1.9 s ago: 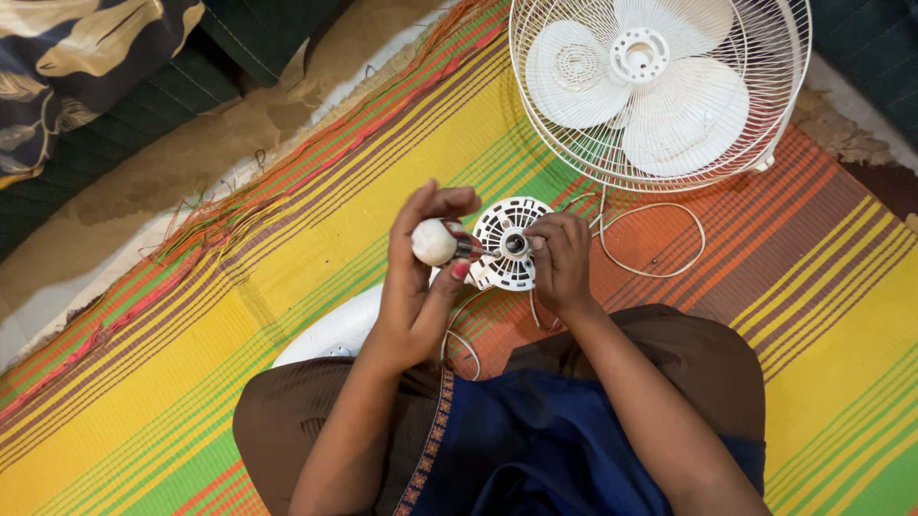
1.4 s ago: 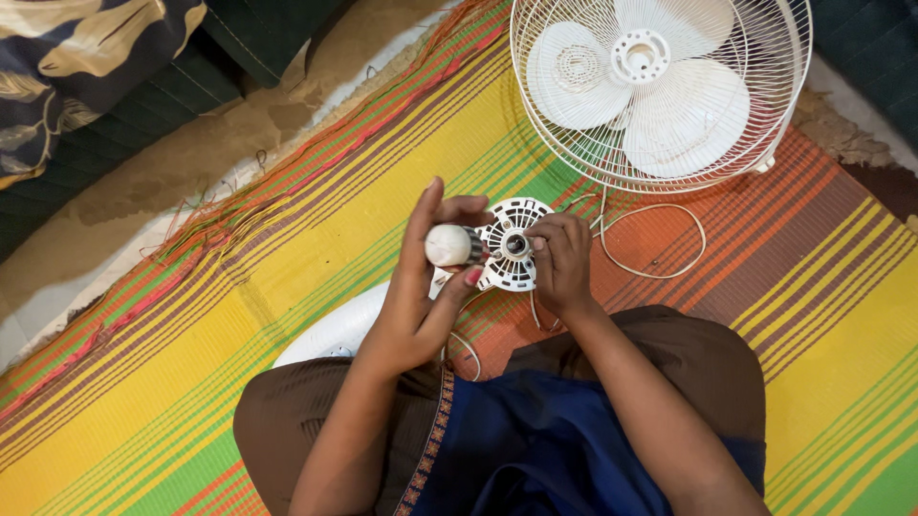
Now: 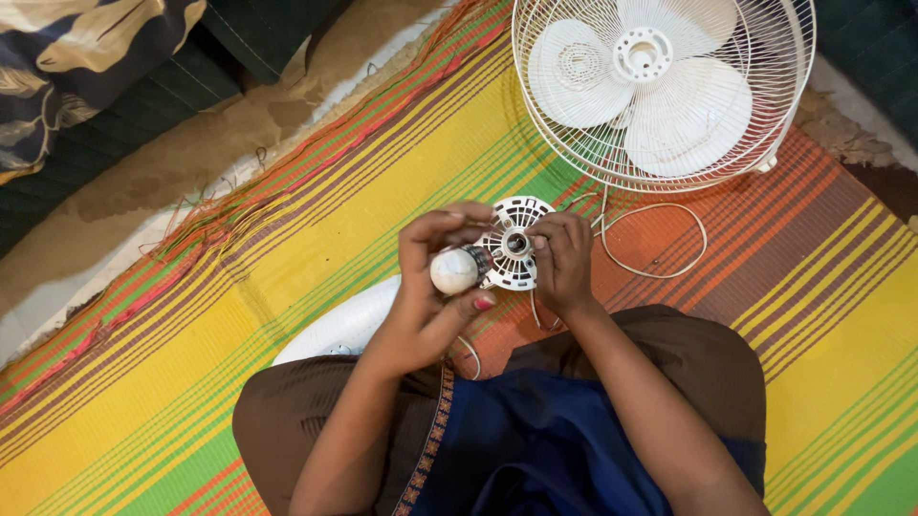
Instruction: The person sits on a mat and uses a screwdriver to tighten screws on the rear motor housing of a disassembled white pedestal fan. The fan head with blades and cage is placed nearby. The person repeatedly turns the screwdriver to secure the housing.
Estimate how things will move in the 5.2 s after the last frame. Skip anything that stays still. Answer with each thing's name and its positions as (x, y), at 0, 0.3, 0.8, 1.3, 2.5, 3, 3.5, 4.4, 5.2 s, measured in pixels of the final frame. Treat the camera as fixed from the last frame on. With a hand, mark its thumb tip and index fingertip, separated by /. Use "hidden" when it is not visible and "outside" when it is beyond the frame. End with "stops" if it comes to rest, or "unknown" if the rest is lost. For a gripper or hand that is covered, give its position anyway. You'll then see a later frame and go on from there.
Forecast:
screwdriver with white-capped handle: (460, 268) (438, 248) (427, 245) (444, 269) (471, 241) (506, 247) (488, 241) (479, 236) (360, 249)
left hand: (496, 299)/(456, 222) (470, 267)/(430, 215) (450, 259)/(414, 209) (479, 261)/(457, 241) (485, 249)/(472, 227) (530, 248)/(514, 228) (522, 242)/(499, 232) (509, 236)/(491, 228) (376, 226)/(355, 226)
right hand: (538, 236)/(531, 231) (535, 236)/(530, 231) (536, 236)/(530, 233) (535, 236)/(529, 233) (529, 240)/(524, 235) (531, 243)/(530, 231) (552, 230)/(556, 224) (584, 258)/(617, 208) (503, 289)/(558, 221)

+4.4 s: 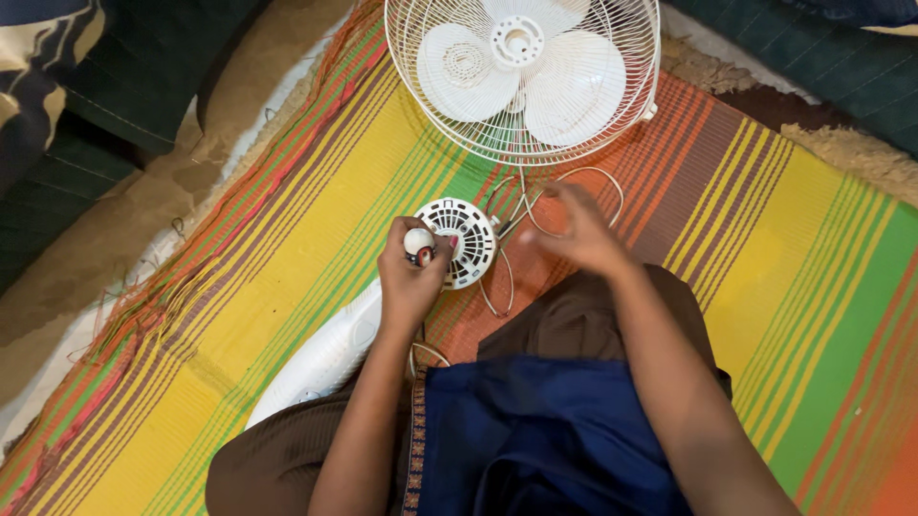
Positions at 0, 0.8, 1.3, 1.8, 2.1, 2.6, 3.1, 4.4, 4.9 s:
screwdriver with white-capped handle: (419, 245) (294, 289) (347, 276) (356, 275) (360, 275) (397, 237) (417, 244) (372, 251) (378, 250)
left hand: (447, 238)/(428, 234) (304, 262)/(284, 268) (379, 255)/(356, 259) (394, 254)/(369, 255) (392, 268)/(373, 253) (418, 245)/(405, 201) (470, 246)/(402, 230) (395, 234)/(362, 218) (413, 244)/(377, 211)
right hand: (527, 240)/(544, 185) (459, 289)/(492, 211) (460, 289)/(499, 215) (459, 290)/(499, 216) (459, 292)/(501, 217) (460, 293)/(499, 217) (461, 291)/(497, 218) stops

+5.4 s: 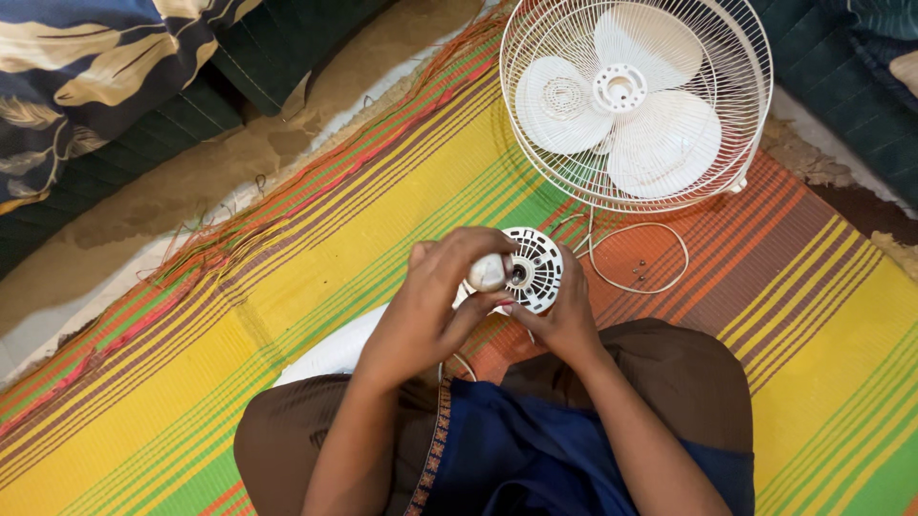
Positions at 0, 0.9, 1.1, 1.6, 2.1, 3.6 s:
screwdriver with white-capped handle: (489, 271) (492, 273) (483, 261) (449, 261) (483, 258) (500, 286)
left hand: (505, 301)/(503, 243) (499, 303)/(489, 242) (507, 270)/(498, 228) (505, 264)/(450, 240) (496, 272)/(483, 213) (521, 315)/(506, 244)

